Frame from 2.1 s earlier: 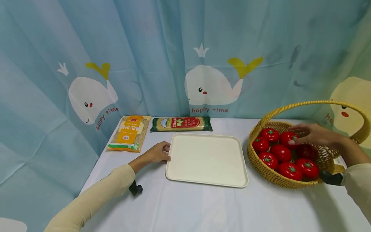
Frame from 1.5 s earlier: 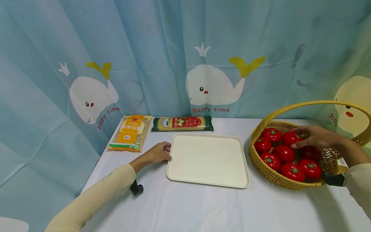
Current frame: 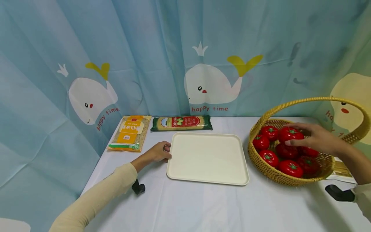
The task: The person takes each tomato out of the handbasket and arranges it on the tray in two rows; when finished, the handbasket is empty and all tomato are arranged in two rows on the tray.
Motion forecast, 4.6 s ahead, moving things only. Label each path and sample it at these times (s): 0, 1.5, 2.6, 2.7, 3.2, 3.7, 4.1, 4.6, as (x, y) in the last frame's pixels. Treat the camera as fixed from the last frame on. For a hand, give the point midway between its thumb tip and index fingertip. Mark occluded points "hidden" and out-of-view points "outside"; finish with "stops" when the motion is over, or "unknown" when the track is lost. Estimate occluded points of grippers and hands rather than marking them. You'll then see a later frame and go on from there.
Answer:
red tomato: (291, 135) (270, 148) (231, 144) (228, 144) (219, 144) (209, 142) (201, 139) (194, 137)
right hand: (294, 134) (274, 148) (236, 143) (233, 143) (223, 142) (215, 141) (206, 138) (200, 135)

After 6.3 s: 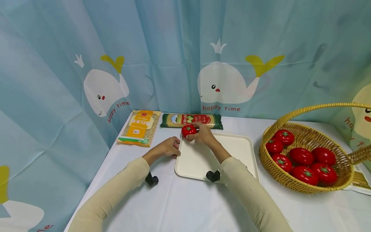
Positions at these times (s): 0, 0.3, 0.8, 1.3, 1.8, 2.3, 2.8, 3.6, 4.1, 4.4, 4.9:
right hand: (197, 130) (197, 130) (197, 130) (201, 126) (204, 130) (217, 141) (249, 152) (301, 140) (303, 130) (299, 128) (295, 132)

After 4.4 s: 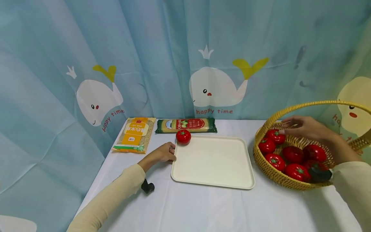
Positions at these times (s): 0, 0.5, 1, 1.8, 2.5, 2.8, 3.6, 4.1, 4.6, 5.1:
red tomato: (275, 137) (275, 137) (275, 137) (275, 136) (276, 136) (278, 134) (282, 132) (284, 133) (285, 137) (281, 142)
right hand: (289, 127) (286, 130) (285, 135) (284, 137) (285, 137) (286, 134) (290, 132) (292, 132) (295, 137) (290, 141)

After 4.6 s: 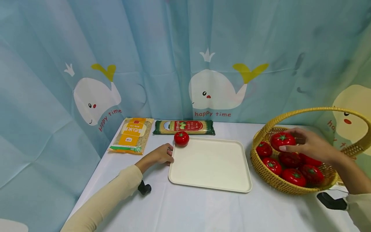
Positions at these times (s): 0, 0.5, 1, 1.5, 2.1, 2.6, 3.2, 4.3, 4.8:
red tomato: (283, 141) (279, 146) (272, 154) (262, 157) (251, 154) (241, 151) (232, 150) (215, 144) (212, 142)
right hand: (292, 141) (288, 145) (279, 154) (268, 157) (258, 155) (247, 149) (237, 149) (221, 144) (218, 141)

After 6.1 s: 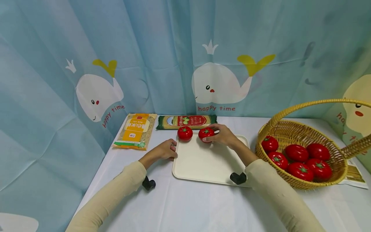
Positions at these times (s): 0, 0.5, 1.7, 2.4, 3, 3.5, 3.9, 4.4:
right hand: (213, 133) (210, 133) (208, 132) (210, 131) (213, 131) (231, 139) (251, 150) (275, 152)

